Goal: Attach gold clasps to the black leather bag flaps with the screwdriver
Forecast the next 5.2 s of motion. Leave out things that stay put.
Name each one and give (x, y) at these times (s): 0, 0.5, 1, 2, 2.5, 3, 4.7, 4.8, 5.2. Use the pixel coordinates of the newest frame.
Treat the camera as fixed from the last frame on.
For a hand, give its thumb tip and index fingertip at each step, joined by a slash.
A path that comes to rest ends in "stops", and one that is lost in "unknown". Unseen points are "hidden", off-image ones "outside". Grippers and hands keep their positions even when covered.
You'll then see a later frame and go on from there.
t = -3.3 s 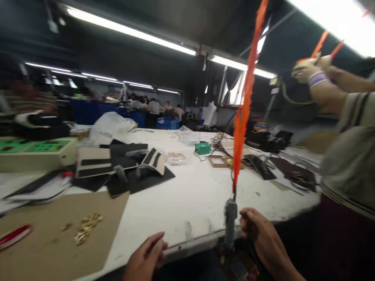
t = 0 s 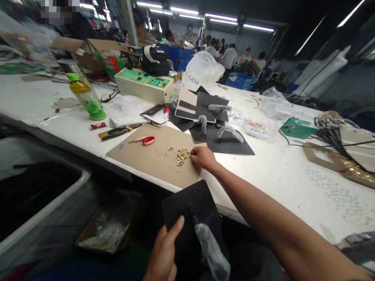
black leather bag flap with striped beige back: (193, 230) (225, 238) (300, 272) outside hidden hidden (288, 237) (293, 238) (291, 214)
gold clasp: (190, 154) (228, 197) (275, 246) (286, 250) (301, 260) outside hidden hidden hidden
left hand: (183, 217)/(183, 211) (207, 221)/(201, 209) (262, 252)/(243, 235) (285, 280)/(268, 248) outside/(302, 272) outside/(257, 229) (253, 197)/(251, 190) stops
right hand: (193, 156)/(190, 155) (232, 199)/(230, 197) (277, 249)/(276, 249) (289, 255)/(288, 257) outside/(330, 279) outside (282, 214)/(278, 204) (292, 221)/(287, 208) (366, 207)/(359, 207)

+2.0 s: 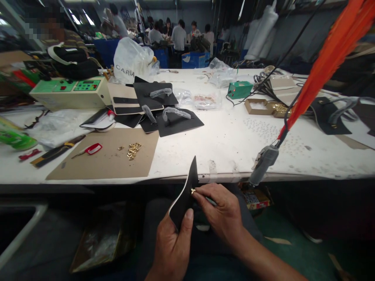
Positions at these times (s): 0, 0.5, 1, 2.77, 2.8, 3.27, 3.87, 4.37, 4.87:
black leather bag flap with striped beige back: (185, 199) (188, 206) (199, 216) (198, 185) (200, 184) (200, 175) (200, 173) (199, 174) (197, 188)
gold clasp: (193, 191) (191, 193) (198, 214) hidden hidden hidden hidden hidden hidden
left hand: (190, 212)/(190, 196) (190, 259)/(189, 201) (188, 213)/(167, 186) (194, 164)/(194, 159) stops
right hand: (196, 194)/(193, 196) (196, 227)/(198, 196) (209, 230)/(196, 219) (208, 168)/(209, 161) (213, 169)/(214, 162) (274, 137)/(272, 139) (263, 133)/(263, 137) (251, 144)/(250, 145) (268, 137)/(265, 141)

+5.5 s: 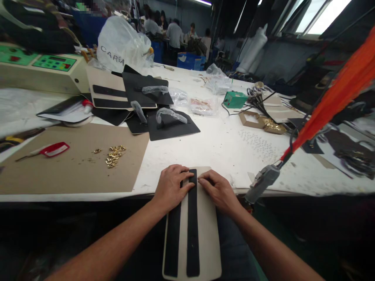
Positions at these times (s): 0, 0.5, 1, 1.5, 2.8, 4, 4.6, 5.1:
gray electric screwdriver: (262, 183) (262, 183) (262, 183) (262, 183) (226, 149) (215, 155) (216, 153) (213, 151)
small silver screw with washer: (199, 180) (191, 179) (191, 178) (193, 178) stops
right hand: (202, 181)/(200, 184) (194, 179)/(193, 182) (194, 178)/(196, 181) (195, 178)/(196, 181) (198, 153)/(206, 154) (190, 161)/(198, 165) (190, 162)/(198, 164) (193, 160)/(201, 164)

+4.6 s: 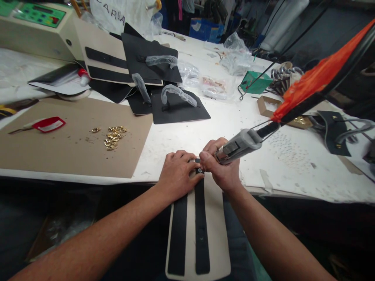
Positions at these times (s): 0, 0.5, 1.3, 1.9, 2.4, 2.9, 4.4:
black leather bag flap with striped beige back: (198, 222) (199, 222) (196, 223) (199, 128) (174, 182) (141, 222) (144, 223)
gray electric screwdriver: (237, 148) (230, 144) (284, 186) stops
left hand: (203, 174)/(201, 168) (202, 174)/(201, 167) (197, 182)/(196, 169) (172, 150)/(175, 155) (128, 150)/(150, 144) (125, 210)/(135, 200) (122, 229)/(135, 207)
right hand: (199, 155)/(209, 158) (204, 154)/(212, 158) (232, 216)/(233, 201) (213, 148)/(209, 149) (187, 176)/(185, 173) (128, 161)/(132, 155) (170, 204)/(168, 203)

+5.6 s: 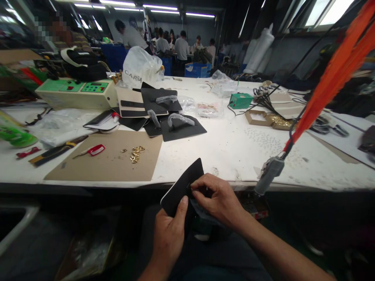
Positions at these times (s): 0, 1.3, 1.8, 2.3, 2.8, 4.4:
black leather bag flap with striped beige back: (185, 195) (195, 209) (212, 238) (209, 209) (196, 202) (198, 178)
gold clasp: (191, 189) (195, 203) (219, 239) hidden hidden hidden
right hand: (197, 191)/(191, 190) (197, 237)/(199, 207) (236, 255)/(219, 240) (213, 204)/(210, 206) (198, 170)/(200, 170) (267, 149)/(266, 149)

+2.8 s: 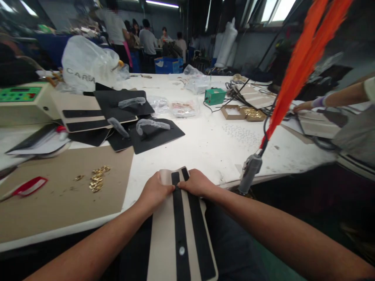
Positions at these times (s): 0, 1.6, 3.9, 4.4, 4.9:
black leather bag flap with striped beige back: (182, 228) (182, 193) (181, 234) (179, 236) (178, 236)
left hand: (174, 186)/(169, 177) (175, 190)/(171, 179) (176, 192)/(176, 183) stops
right hand: (180, 186)/(183, 185) (246, 145)/(245, 146) unknown

